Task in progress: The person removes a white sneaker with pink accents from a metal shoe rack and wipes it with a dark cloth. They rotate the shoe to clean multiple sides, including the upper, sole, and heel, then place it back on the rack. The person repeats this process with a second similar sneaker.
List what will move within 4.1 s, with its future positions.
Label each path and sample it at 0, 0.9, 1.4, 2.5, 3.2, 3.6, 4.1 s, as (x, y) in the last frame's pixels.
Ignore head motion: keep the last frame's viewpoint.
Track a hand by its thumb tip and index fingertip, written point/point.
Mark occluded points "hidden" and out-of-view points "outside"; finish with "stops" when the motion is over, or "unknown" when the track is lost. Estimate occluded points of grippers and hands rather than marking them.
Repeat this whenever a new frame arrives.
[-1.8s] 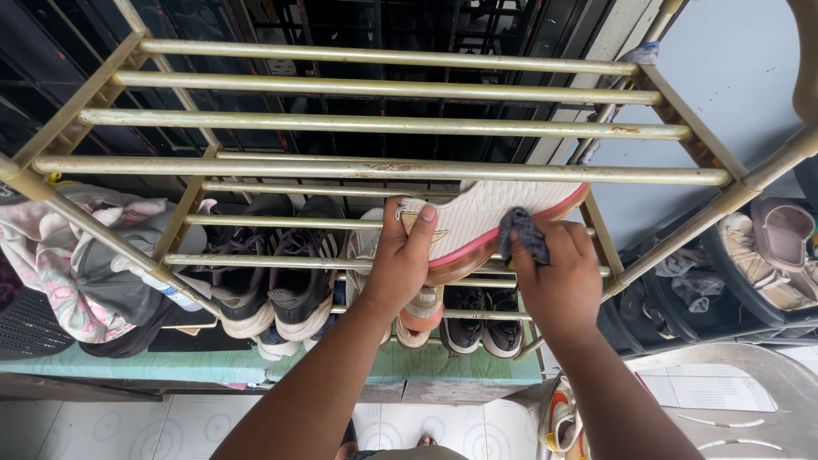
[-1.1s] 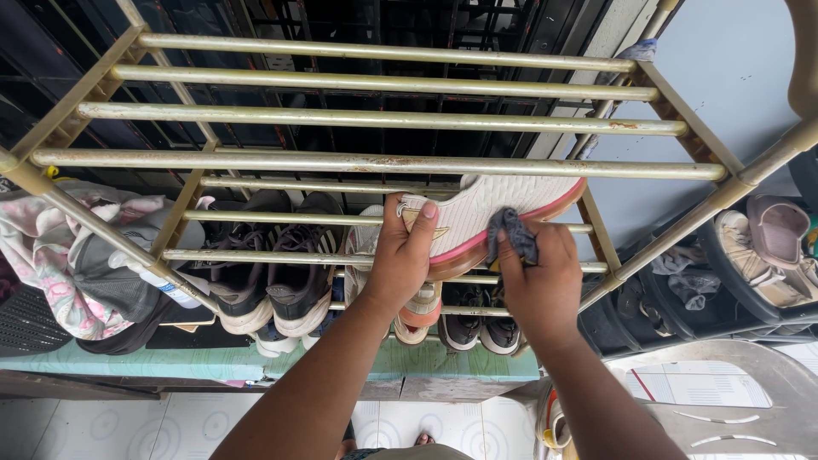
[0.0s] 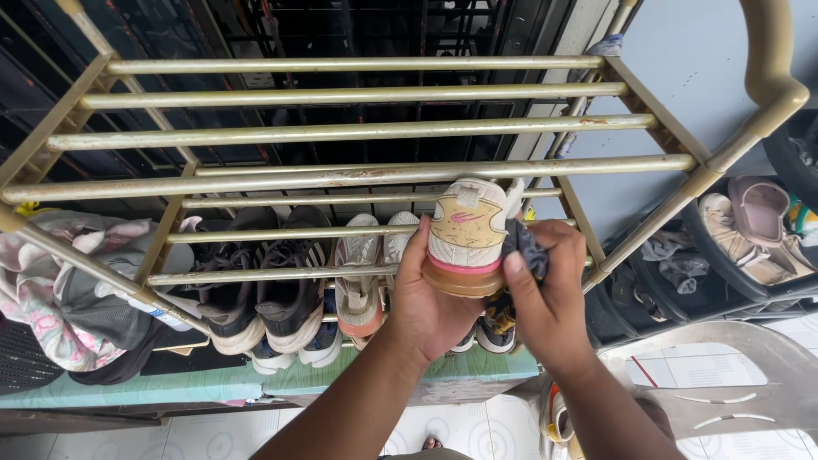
white sneaker with pink trim: (469, 234) (466, 215) (458, 220) (461, 223) (453, 241) (448, 236) (444, 237)
dark gray cloth: (523, 252) (496, 276) (512, 278) (499, 263) (514, 254) (506, 277) (473, 293)
left hand: (423, 218)/(489, 212) (430, 219)/(484, 218) (421, 224)/(460, 212) (427, 228)/(471, 220) (418, 242)/(459, 233) (413, 236)/(454, 225) (409, 237)/(464, 220)
right hand: (513, 261)/(524, 242) (481, 282)/(501, 265) (501, 269)/(511, 262) (474, 274)/(502, 249) (501, 249)/(513, 245) (495, 275)/(508, 275) (467, 287)/(486, 275)

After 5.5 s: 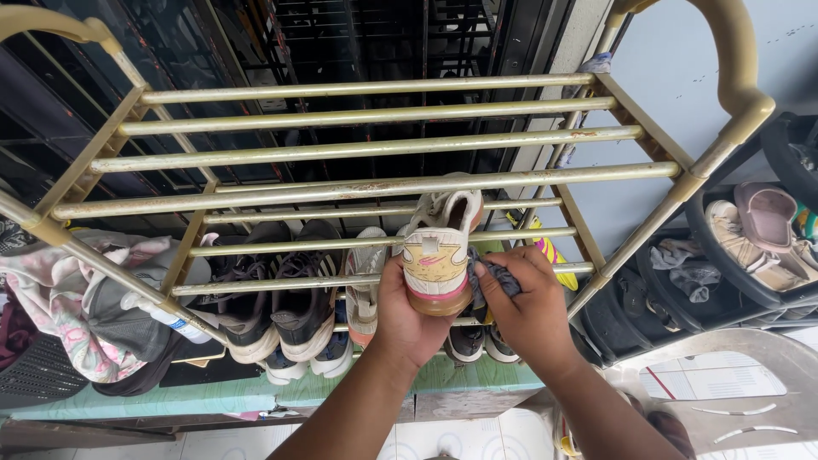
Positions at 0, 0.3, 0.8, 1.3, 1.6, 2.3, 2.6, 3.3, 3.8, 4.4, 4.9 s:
white sneaker with pink trim: (440, 250) (436, 239) (442, 234) (441, 229) (437, 221) (444, 226) (441, 238) (419, 230) (428, 236) (418, 251) (426, 257)
dark gray cloth: (491, 280) (484, 290) (501, 275) (490, 272) (456, 271) (473, 287) (496, 220) (477, 279) (533, 269) (538, 265) (527, 278)
left hand: (408, 251)/(449, 241) (408, 242)/(450, 228) (408, 239)/(445, 223) (412, 239)/(447, 224) (423, 246)/(425, 228) (417, 238)/(458, 229) (425, 253)/(431, 229) (437, 247)/(437, 233) (461, 248)/(449, 225) (359, 260)/(383, 241) (383, 265)/(395, 254)
right hand: (479, 274)/(486, 263) (472, 288)/(481, 274) (486, 273)/(502, 266) (475, 278)/(492, 262) (451, 283)/(458, 267) (475, 279)/(493, 270) (484, 219)/(501, 210) (474, 280)/(491, 270) (513, 277)/(512, 240) (534, 269)/(537, 254) (521, 289)/(531, 277)

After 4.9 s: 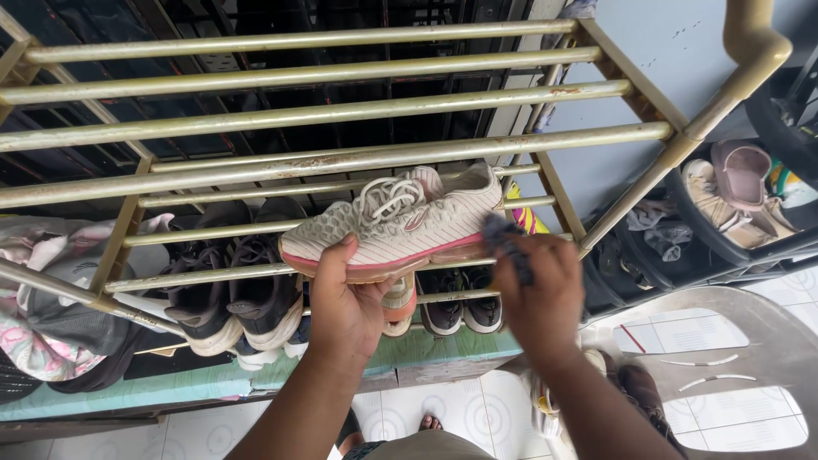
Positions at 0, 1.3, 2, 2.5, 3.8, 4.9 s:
white sneaker with pink trim: (396, 227) (394, 222) (400, 224) (392, 224) (396, 216) (401, 208)
dark gray cloth: (507, 245) (548, 223) (464, 260) (459, 234) (440, 238) (474, 242)
left hand: (347, 239)/(361, 225) (320, 253)/(339, 207) (338, 257)/(349, 216) (341, 252)/(354, 217) (347, 241)/(357, 204) (340, 230)/(364, 208)
right hand: (500, 257)/(511, 245) (530, 231)/(552, 215) (459, 267)/(474, 246) (462, 248)/(472, 225) (441, 251)/(454, 229) (468, 252)/(481, 232)

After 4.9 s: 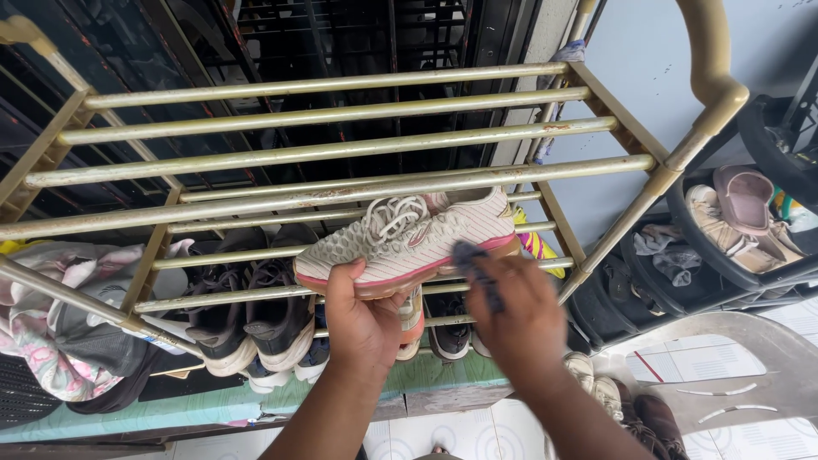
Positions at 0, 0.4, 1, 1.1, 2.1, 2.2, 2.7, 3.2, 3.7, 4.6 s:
white sneaker with pink trim: (409, 240) (409, 244) (416, 243) (419, 243) (399, 239) (391, 233) (379, 231) (383, 230) (382, 230) (393, 229)
dark gray cloth: (477, 271) (474, 276) (474, 273) (496, 263) (431, 281) (437, 272) (402, 278) (369, 284) (348, 287) (350, 283)
left hand: (353, 260)/(375, 240) (365, 268)/(377, 245) (343, 262)/(378, 247) (344, 263)/(378, 246) (315, 261)/(324, 237) (306, 258)/(322, 233) (318, 260)/(324, 239) (322, 259)/(328, 241) (321, 258)/(326, 243) (325, 258)/(333, 242)
right hand: (471, 280)/(483, 262) (475, 288)/(484, 267) (470, 281)/(480, 266) (480, 272)/(492, 261) (416, 298)/(436, 260) (422, 291)/(450, 247) (407, 293)/(402, 261) (357, 286)/(372, 267) (342, 287)/(349, 272) (340, 282)/(353, 269)

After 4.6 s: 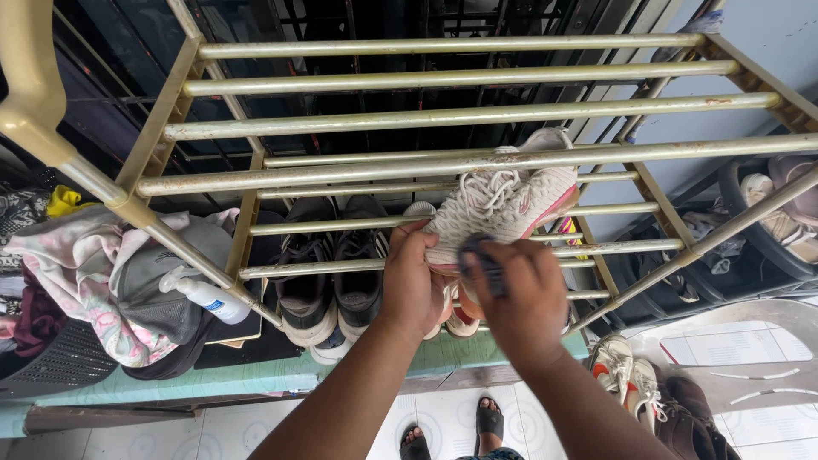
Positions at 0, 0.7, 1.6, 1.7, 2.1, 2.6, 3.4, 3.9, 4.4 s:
white sneaker with pink trim: (501, 208) (514, 224) (513, 223) (510, 224) (516, 222) (509, 234) (505, 240) (516, 231) (506, 231)
dark gray cloth: (482, 262) (554, 255) (508, 265) (533, 255) (505, 275) (554, 250) (611, 212) (614, 212) (589, 221)
left hand: (428, 235)/(430, 219) (422, 238)/(428, 232) (424, 249)/(428, 235) (426, 252)/(430, 236) (430, 254)/(436, 237) (424, 249)/(431, 229) (422, 248)/(431, 232) (497, 271)/(435, 220) (487, 275)/(436, 226)
right hand: (467, 261)/(488, 248) (538, 248)/(559, 244) (492, 261)/(516, 249) (514, 252)/(534, 241) (496, 282)/(508, 254) (544, 253)/(564, 241) (604, 210)/(611, 200) (605, 208)/(626, 203) (577, 230)/(589, 215)

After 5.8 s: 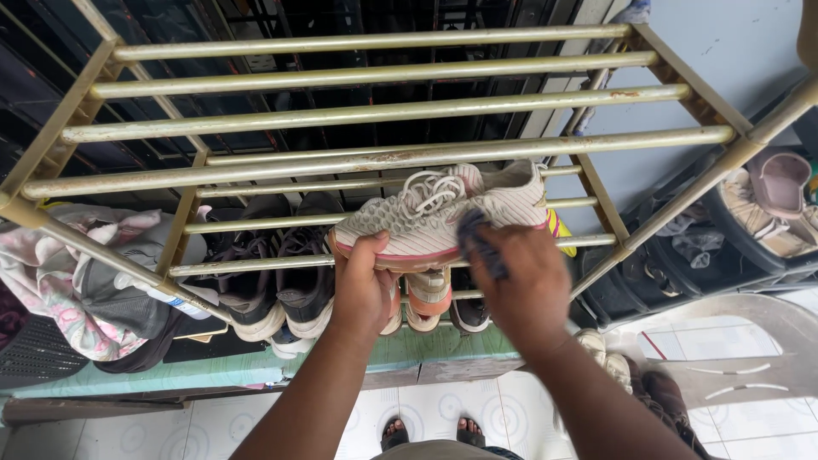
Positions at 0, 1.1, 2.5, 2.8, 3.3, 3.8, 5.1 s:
white sneaker with pink trim: (441, 221) (441, 222) (439, 222) (437, 223) (435, 224) (436, 227) (449, 206)
dark gray cloth: (481, 243) (543, 247) (535, 221) (504, 229) (492, 242) (493, 250) (479, 238)
left hand: (380, 240)/(374, 218) (384, 240)/(369, 217) (390, 245)/(369, 217) (390, 245)/(377, 216) (388, 245)/(375, 217) (365, 241)/(361, 221) (384, 239)/(407, 220)
right hand: (470, 249)/(486, 235) (538, 251)/(551, 242) (528, 228)/(545, 214) (493, 232)/(508, 220) (481, 251)/(495, 233) (475, 256)/(492, 241) (471, 240)/(478, 221)

